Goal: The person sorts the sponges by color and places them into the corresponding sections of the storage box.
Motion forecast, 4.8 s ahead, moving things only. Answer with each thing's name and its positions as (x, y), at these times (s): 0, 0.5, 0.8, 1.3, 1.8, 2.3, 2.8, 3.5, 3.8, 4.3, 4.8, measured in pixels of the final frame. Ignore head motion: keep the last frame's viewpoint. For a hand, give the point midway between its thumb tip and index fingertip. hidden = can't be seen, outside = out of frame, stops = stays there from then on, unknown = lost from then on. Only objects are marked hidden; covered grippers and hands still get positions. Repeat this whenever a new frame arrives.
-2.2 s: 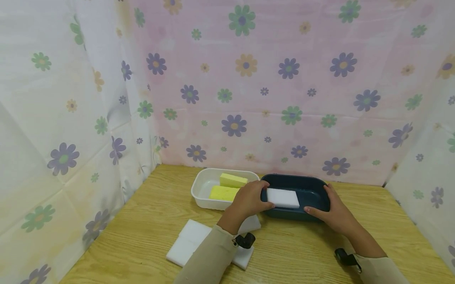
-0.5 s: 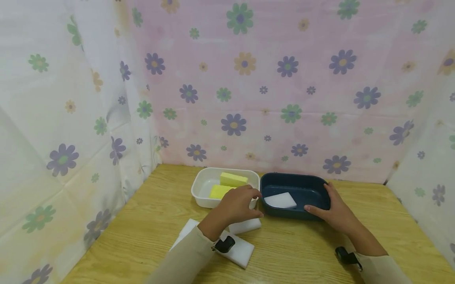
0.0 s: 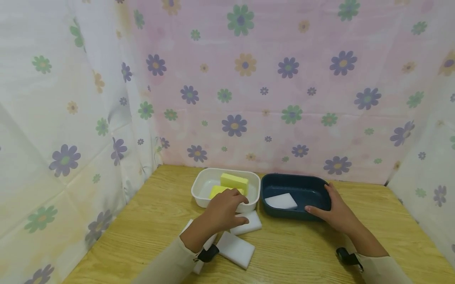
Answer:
white sponge: (249, 223) (249, 223) (249, 223) (249, 223) (247, 224) (251, 225) (256, 224) (262, 216) (267, 211) (271, 199) (281, 187)
left hand: (244, 213) (234, 220) (235, 218) (232, 225) (235, 225) (238, 226) (243, 223) (249, 215) (253, 211) (257, 201) (264, 188)

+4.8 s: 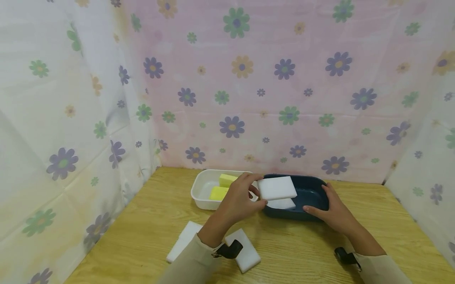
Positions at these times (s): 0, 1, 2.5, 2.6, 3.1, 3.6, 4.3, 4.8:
white sponge: (277, 188) (285, 175) (282, 193) (282, 194) (279, 197) stops
left hand: (262, 188) (270, 177) (268, 194) (268, 194) (268, 195) (268, 195) (267, 195) (252, 206)

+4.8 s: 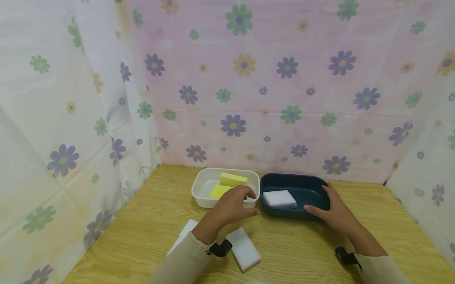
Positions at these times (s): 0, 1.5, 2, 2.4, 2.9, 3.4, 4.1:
white sponge: (244, 249) (244, 249) (244, 249) (244, 249) (238, 252) (238, 250) (254, 232)
left hand: (253, 205) (233, 233) (233, 235) (231, 235) (229, 236) (226, 238) (237, 231)

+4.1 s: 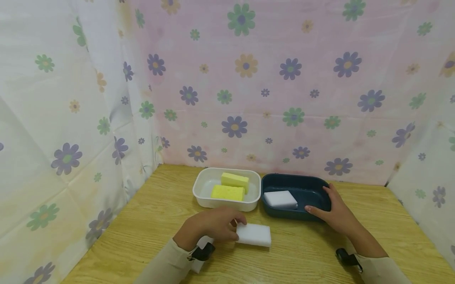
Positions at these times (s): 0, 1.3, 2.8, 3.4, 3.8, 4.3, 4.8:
white sponge: (253, 234) (259, 220) (255, 214) (257, 212) (257, 207) (257, 206) (258, 199)
left hand: (237, 233) (239, 219) (239, 215) (243, 212) (241, 209) (240, 209) (242, 204)

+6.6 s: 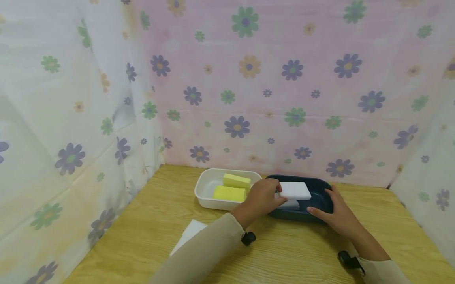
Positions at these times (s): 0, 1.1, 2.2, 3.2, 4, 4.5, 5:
white sponge: (294, 190) (310, 195) (316, 201) (313, 205) stops
left hand: (280, 197) (294, 199) (301, 201) stops

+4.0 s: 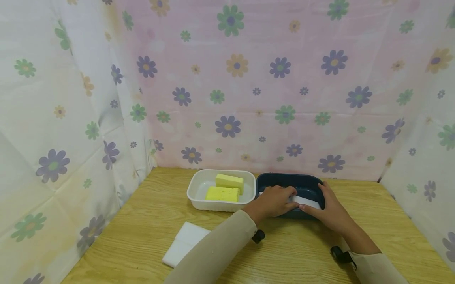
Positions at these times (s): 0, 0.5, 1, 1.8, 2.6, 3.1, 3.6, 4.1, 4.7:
white sponge: (191, 233) (191, 233) (191, 233) (191, 233) (191, 233) (191, 233) (195, 234) (198, 233) (215, 229)
white sponge: (176, 252) (176, 252) (176, 252) (176, 252) (176, 252) (176, 252) (184, 256) (188, 255) (212, 251)
left hand: (294, 200) (293, 201) (294, 200) (263, 191) (217, 203) (185, 229) (181, 235) (187, 235) (205, 233)

